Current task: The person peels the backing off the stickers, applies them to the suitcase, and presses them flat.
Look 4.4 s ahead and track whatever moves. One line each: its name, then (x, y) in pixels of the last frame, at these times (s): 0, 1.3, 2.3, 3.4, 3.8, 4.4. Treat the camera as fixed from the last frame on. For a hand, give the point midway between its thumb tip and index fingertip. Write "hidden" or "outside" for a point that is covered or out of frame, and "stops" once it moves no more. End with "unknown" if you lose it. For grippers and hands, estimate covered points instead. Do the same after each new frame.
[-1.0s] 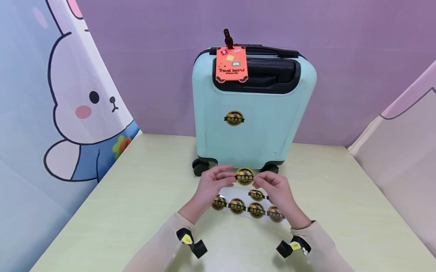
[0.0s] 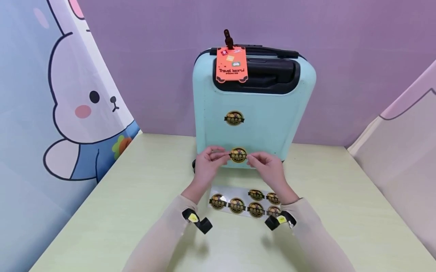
round black and gold sticker: (238, 155) (231, 135) stops
left hand: (226, 154) (216, 132) stops
right hand: (246, 158) (238, 139) (239, 137) (237, 129) (235, 131) (239, 133)

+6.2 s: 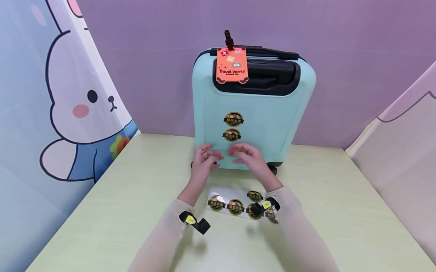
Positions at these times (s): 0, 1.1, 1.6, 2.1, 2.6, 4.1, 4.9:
white sticker backing sheet: (245, 204) (245, 204) (248, 205) (250, 204) (250, 200) (254, 196) (242, 188)
round black and gold sticker: (217, 202) (217, 202) (218, 205) (221, 202) (232, 198) (244, 191) (243, 188)
left hand: (214, 150) (206, 181) (207, 185) (211, 181) (223, 180) (231, 185) (232, 183)
right hand: (231, 149) (263, 184) (266, 189) (262, 188) (246, 191) (238, 192) (239, 190)

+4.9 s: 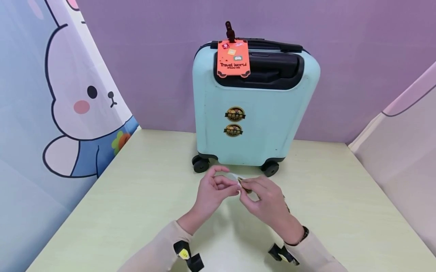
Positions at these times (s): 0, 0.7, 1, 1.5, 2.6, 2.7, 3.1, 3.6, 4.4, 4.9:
white sticker backing sheet: (244, 184) (240, 176) (245, 180) (252, 185) (254, 188) (254, 188) (258, 194) (259, 201) stops
round black and gold sticker: (245, 185) (243, 177) (243, 179) (247, 177) (256, 169) (257, 168) (258, 166) (256, 166) (248, 169) (243, 173)
left hand: (233, 180) (232, 173) (233, 173) (229, 173) (221, 176) (220, 177) (219, 185) (220, 184) (235, 171) (235, 171)
right hand: (241, 187) (242, 183) (247, 183) (255, 175) (265, 168) (265, 168) (267, 165) (264, 166) (256, 173) (247, 183)

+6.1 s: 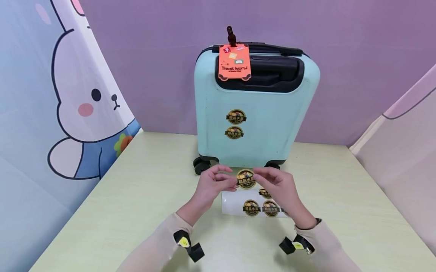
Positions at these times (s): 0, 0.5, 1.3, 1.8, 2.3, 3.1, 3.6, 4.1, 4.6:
round black and gold sticker: (245, 179) (245, 179) (235, 165) (230, 154) (231, 148) stops
left hand: (233, 177) (233, 177) (223, 160) (218, 149) stops
right hand: (253, 175) (253, 179) (242, 167) (237, 156) (237, 150) (236, 149) (238, 148) (237, 149) (237, 152)

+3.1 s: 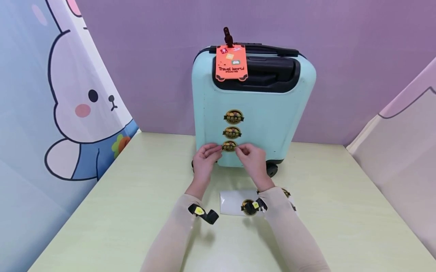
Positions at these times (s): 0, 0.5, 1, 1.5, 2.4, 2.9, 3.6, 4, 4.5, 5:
left hand: (218, 148) (218, 149) (217, 148) (216, 148) (214, 148) (214, 148) (213, 153) (217, 164) (223, 178) (220, 182)
right hand: (234, 149) (236, 148) (235, 149) (234, 152) (232, 146) (234, 145) (227, 147) (232, 156) (243, 173) (266, 181)

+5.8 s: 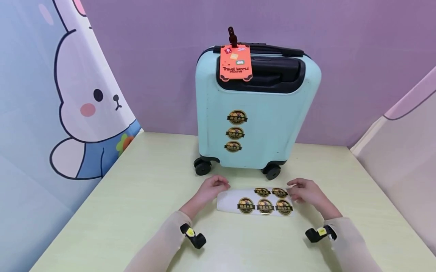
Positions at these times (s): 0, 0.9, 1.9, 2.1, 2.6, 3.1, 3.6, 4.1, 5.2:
white sticker backing sheet: (255, 201) (253, 196) (244, 198) (242, 197) (241, 195) (241, 196) (245, 196) (253, 197) (247, 193)
left hand: (227, 186) (222, 185) (238, 178) (241, 180) (239, 181) (240, 179) (244, 178) (246, 177) (244, 174)
right hand: (287, 188) (285, 185) (271, 171) (266, 169) (266, 166) (258, 177) (249, 186) (250, 186) (251, 183)

